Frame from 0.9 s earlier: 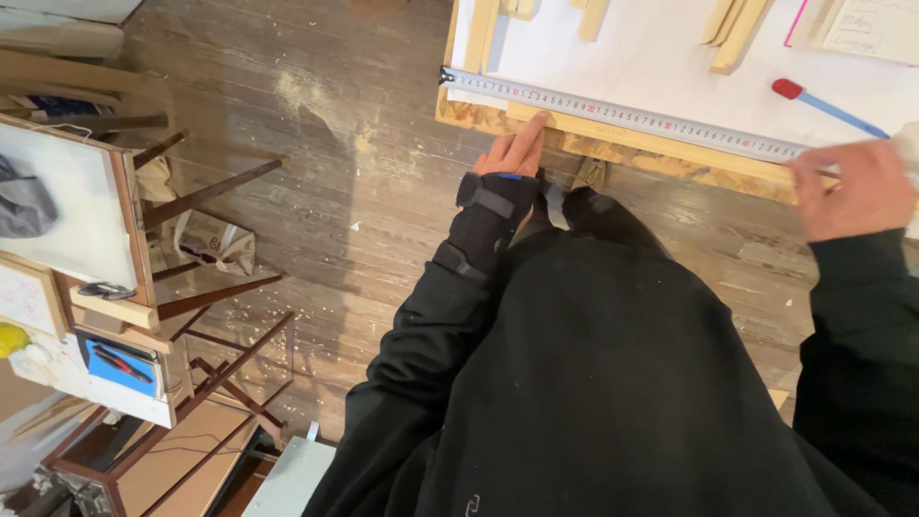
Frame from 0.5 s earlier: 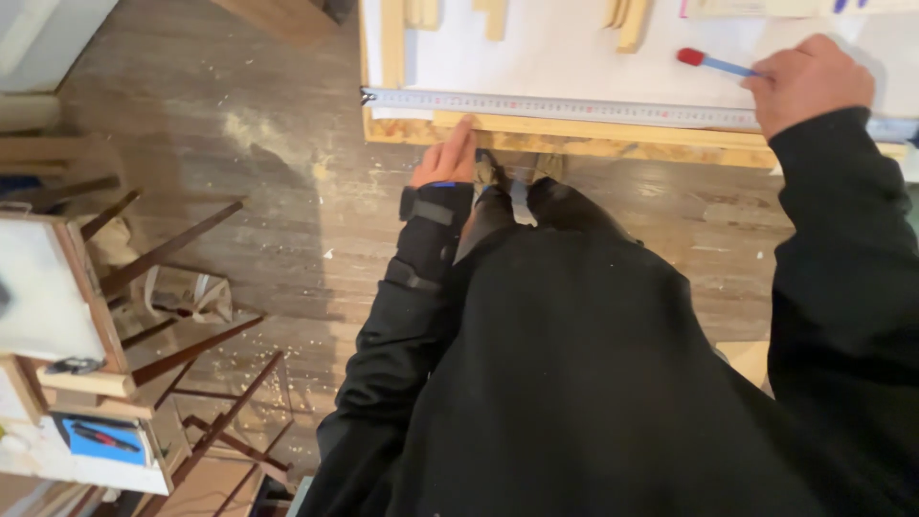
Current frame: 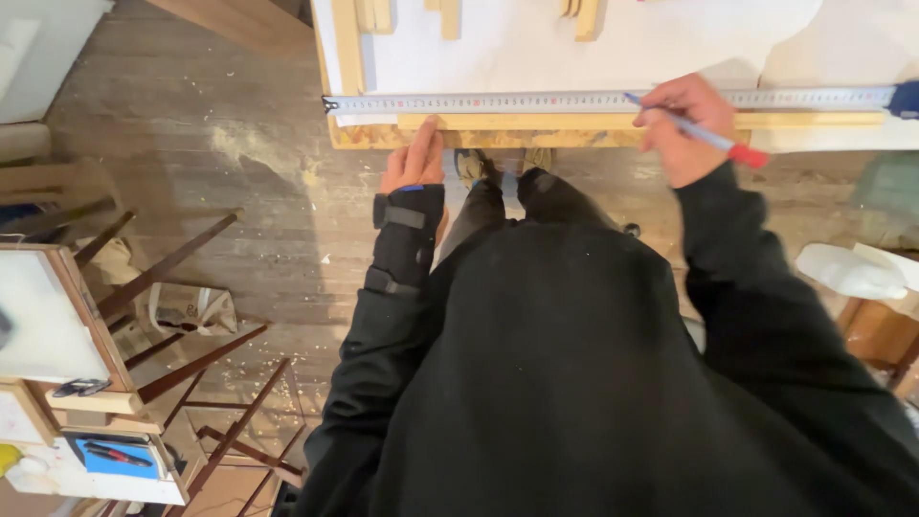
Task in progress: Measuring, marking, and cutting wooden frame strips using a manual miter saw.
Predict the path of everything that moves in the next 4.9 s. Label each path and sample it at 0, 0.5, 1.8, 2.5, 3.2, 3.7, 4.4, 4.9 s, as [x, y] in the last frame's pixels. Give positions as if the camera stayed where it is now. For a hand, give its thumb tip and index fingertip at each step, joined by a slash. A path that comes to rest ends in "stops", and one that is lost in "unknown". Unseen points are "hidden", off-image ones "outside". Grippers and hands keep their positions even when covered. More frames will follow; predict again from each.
blue pen with red cap: [695, 129] [728, 145] [693, 126] [711, 117] [706, 46] [706, 46] hidden hidden
long thin wooden strip: [638, 122] [639, 121] [638, 124] [639, 120] [628, 121] [602, 217] [344, 455] outside
left hand: [435, 161]/[435, 129] [427, 171]/[437, 135] [425, 173]/[438, 135] [427, 175]/[439, 135] [436, 157]/[430, 124] [472, 288]/[458, 267] outside outside
right hand: [661, 115]/[657, 102] [696, 119]/[694, 110] [654, 119]/[650, 119] [671, 106]/[667, 105] [674, 124]/[696, 111] [606, 234]/[614, 227] [329, 497]/[325, 498] outside

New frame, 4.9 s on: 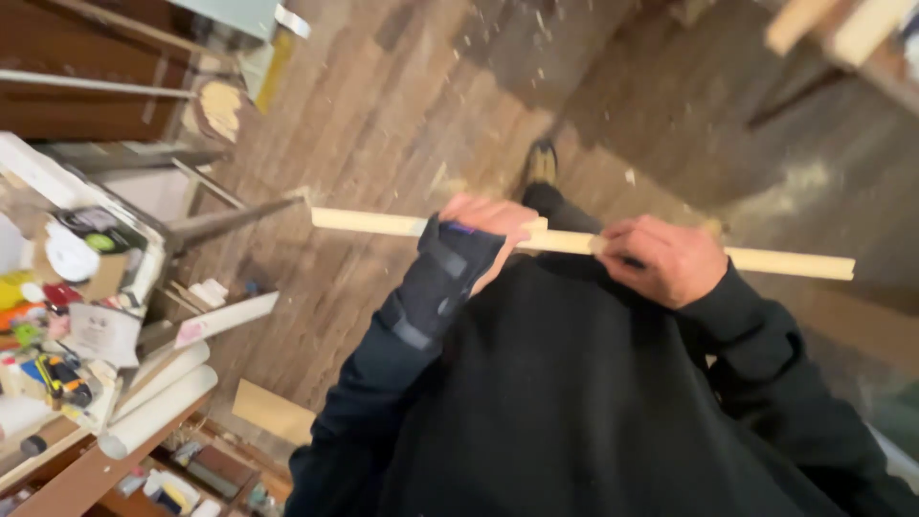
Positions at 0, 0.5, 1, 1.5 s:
long thin wooden strip: [582, 243] outside outside outside
left hand: [528, 238]/[534, 227] outside outside outside
right hand: [606, 256]/[613, 255] outside outside outside

